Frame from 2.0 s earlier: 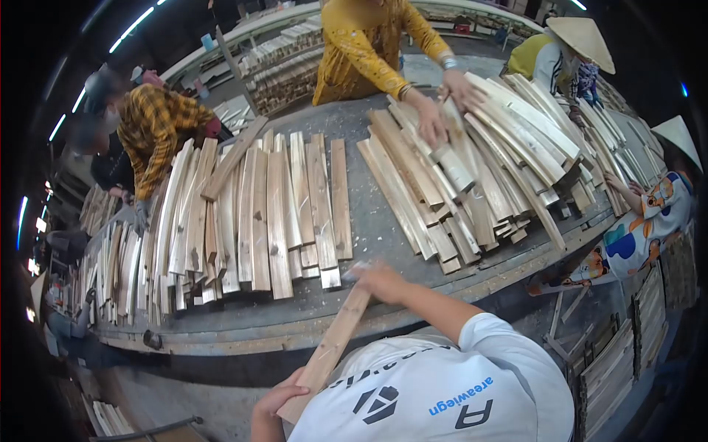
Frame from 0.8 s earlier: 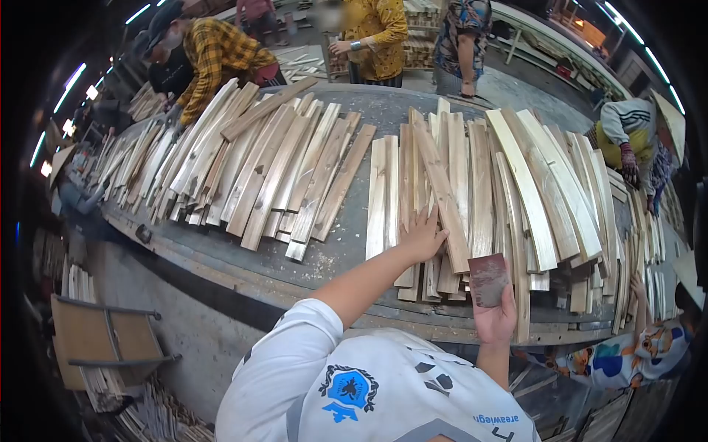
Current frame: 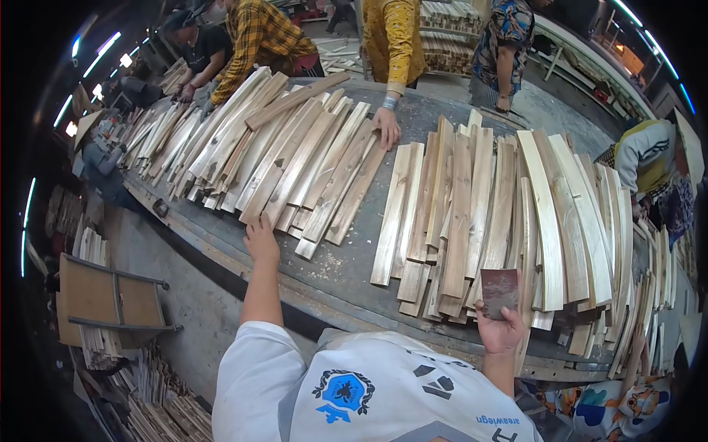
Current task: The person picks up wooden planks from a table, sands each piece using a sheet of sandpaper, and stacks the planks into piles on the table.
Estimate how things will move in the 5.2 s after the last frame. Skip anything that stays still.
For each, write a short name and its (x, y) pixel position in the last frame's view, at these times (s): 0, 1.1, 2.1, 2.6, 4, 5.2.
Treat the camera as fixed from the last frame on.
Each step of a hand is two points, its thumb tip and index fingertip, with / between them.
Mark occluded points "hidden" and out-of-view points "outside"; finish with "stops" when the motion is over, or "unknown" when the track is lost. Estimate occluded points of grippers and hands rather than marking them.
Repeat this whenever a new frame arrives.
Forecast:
dark red sandpaper sheet: (499, 294) (312, 310) (353, 245) (372, 235) (429, 251) (321, 241)
tan wooden plank: (279, 161) (318, 283) (268, 290) (283, 266) (433, 181) hidden
brown plank with dark knot and chalk mark: (340, 164) (340, 164) (340, 164) (340, 164) (343, 174) (287, 259)
left hand: (271, 235)/(262, 219) (274, 305)/(319, 323) (245, 318)/(258, 322) (250, 319)/(260, 312) (311, 212)/(326, 216) (238, 303)/(249, 286)
right hand: (504, 313)/(515, 271) (337, 320)/(309, 307) (357, 266)/(347, 240) (379, 264)/(375, 224) (436, 284)/(448, 222) (328, 257)/(315, 240)

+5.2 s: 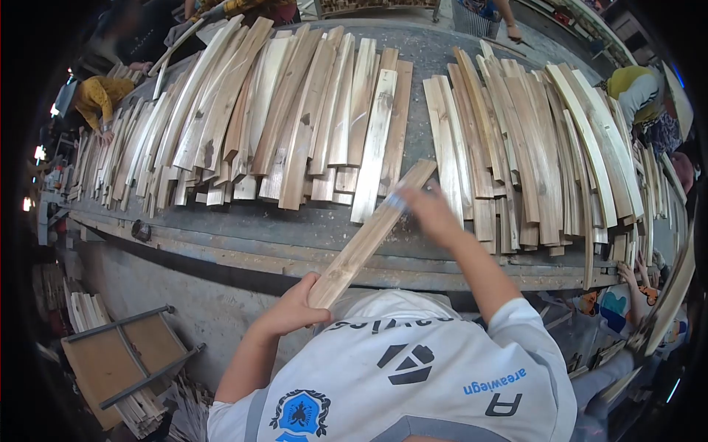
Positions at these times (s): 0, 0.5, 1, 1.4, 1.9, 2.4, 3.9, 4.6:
dark red sandpaper sheet: (397, 201) (383, 193) (354, 221) (381, 198) (352, 247) (543, 248) (450, 203) (408, 197)
brown plank with dark knot and chalk mark: (371, 235) (343, 237) (352, 246) (355, 247) (354, 239) (535, 142) (535, 177) hidden
white wooden plank: (374, 145) (374, 145) (374, 145) (374, 145) (374, 145) (374, 145) (368, 204) (379, 247)
left hand: (332, 317)/(327, 287) (299, 283)/(329, 285) (313, 299)/(337, 291) (306, 304)/(345, 287) (282, 300)/(318, 290) (520, 191)/(513, 184) (317, 271)/(314, 225) (356, 328)/(337, 289)
right hand: (411, 217)/(389, 201) (398, 214)/(379, 196) (361, 252)/(344, 232) (382, 223)/(367, 202) (373, 249)/(355, 234) (536, 274)/(566, 247) (458, 234)/(455, 196) (404, 224)/(386, 211)

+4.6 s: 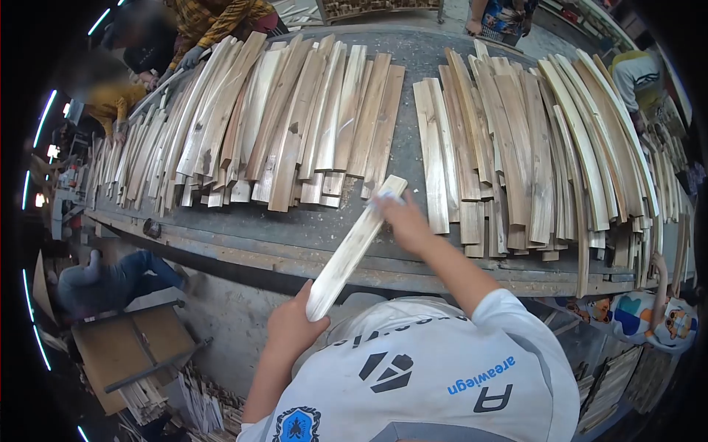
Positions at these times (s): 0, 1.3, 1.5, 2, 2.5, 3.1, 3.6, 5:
dark red sandpaper sheet: (385, 200) (585, 239) (587, 224) (506, 183) (396, 204) (375, 252) (359, 263) (370, 263)
white wooden plank: (355, 248) (538, 144) stops
brown wooden plank: (384, 130) (384, 130) (388, 127) (375, 144) (384, 230) (394, 238) (380, 245) (388, 262)
left hand: (326, 321)/(312, 285) (488, 191)/(481, 181) (393, 187)/(374, 170) (373, 209)/(358, 196) (361, 313)/(341, 283) (361, 306)/(351, 286) (324, 299)/(358, 303) (325, 293)/(370, 299)
right hand: (381, 225)/(364, 213) (576, 269)/(605, 213) (580, 257)/(600, 202) (513, 214)/(517, 160) (390, 234)/(379, 221) (392, 251)/(372, 237) (379, 275)/(359, 262) (399, 268)/(365, 253)

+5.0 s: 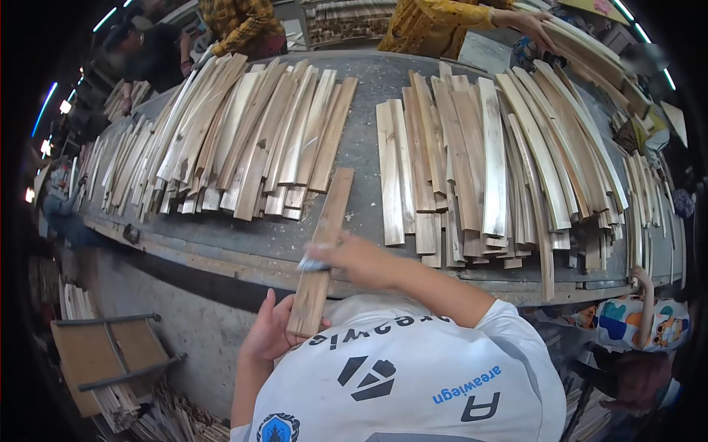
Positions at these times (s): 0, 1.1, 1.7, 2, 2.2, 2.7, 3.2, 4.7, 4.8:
dark red sandpaper sheet: (314, 261) (463, 189) (472, 199) (462, 194) (458, 195) (471, 194) (410, 188) (295, 278) (306, 254)
brown wooden plank: (321, 252) (393, 173) stops
pale wooden plank: (303, 127) (303, 127) (302, 112) (319, 130) (366, 137) (431, 145) stops
cream plank with chalk mark: (316, 130) (316, 130) (316, 130) (316, 130) (316, 130) (324, 121) (310, 158) (317, 247) (315, 247)
left hand: (270, 286)/(314, 297) (296, 177)/(284, 154) (293, 165)/(286, 161) (316, 166)/(320, 173) (385, 183)/(369, 182) (314, 177)/(299, 153) (301, 212)/(309, 199) (269, 286)/(310, 291) (276, 291)/(308, 294)
right hand: (342, 268)/(309, 251) (471, 215)/(466, 178) (479, 225)/(475, 191) (471, 222)/(464, 185) (469, 223)/(460, 183) (478, 222)/(473, 177) (418, 216)/(410, 172) (316, 270)/(293, 264) (333, 249)/(310, 239)

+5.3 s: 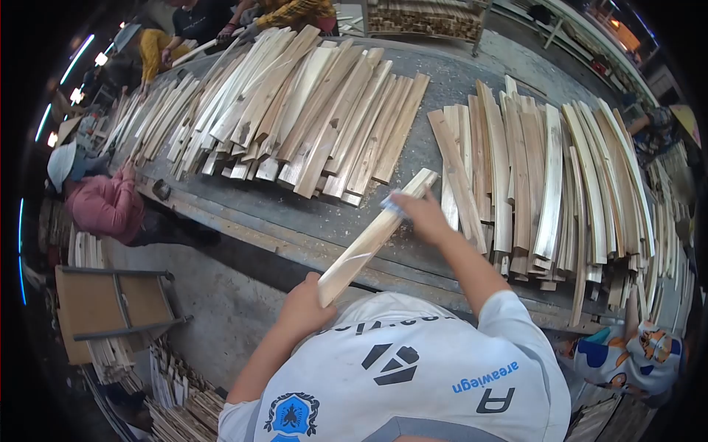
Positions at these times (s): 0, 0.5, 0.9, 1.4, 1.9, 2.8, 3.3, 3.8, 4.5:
dark red sandpaper sheet: (395, 206) (476, 190) (522, 248) (530, 259) (358, 218) (321, 228) (348, 211) (308, 245) (338, 205)
cream plank with chalk mark: (375, 236) (375, 204) (474, 175) stops
streaked tan plank with chalk mark: hidden (360, 109) (360, 109) (384, 109) (396, 183) (362, 215) (360, 215) (359, 214) (340, 199)
left hand: (329, 307)/(318, 288) (318, 279)/(322, 252) (463, 250)/(466, 237) (362, 174)/(356, 160) (347, 250)/(331, 202) (289, 228)/(294, 212) (293, 230)/(295, 211) (290, 228)/(293, 211) (285, 219)/(336, 234)
right hand: (403, 213)/(387, 204) (473, 215)/(478, 171) (509, 270)/(541, 235) (518, 281)/(544, 249) (376, 236)/(359, 211) (334, 246)/(315, 225) (331, 234)/(326, 218) (327, 240)/(316, 223) (337, 230)/(323, 211)

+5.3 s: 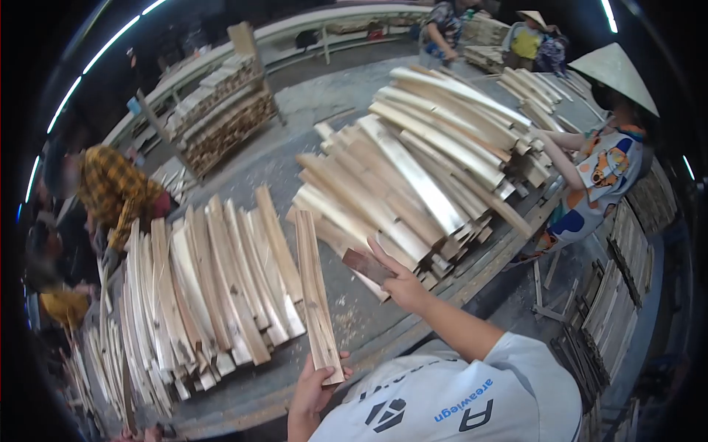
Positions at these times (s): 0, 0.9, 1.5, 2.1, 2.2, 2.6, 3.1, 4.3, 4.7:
dark red sandpaper sheet: (368, 266) (476, 227) (475, 231) (448, 255) (448, 257) (469, 258) (469, 244) hidden (460, 249)
streaked tan plank with chalk mark: (316, 296) (372, 213) (372, 219) (372, 219) (372, 219) (372, 219) (372, 219) hidden hidden
light brown wooden plank: (279, 243) (279, 243) (279, 243) (279, 243) (279, 243) (268, 244) (334, 240) stops
left hand: (330, 369)/(328, 342) (400, 248)/(395, 258) (350, 287)/(335, 279) (311, 298)/(281, 294) (319, 296)/(289, 289) (295, 284)/(280, 283) (329, 295)/(309, 281) (283, 326)/(258, 292) (281, 327)/(260, 297)
right hand: (385, 290)/(368, 242) (489, 248)/(481, 206) (500, 250)/(489, 204) (468, 273)/(471, 233) (465, 275)/(468, 232) (482, 281)/(485, 229) (483, 269)/(482, 219) unknown

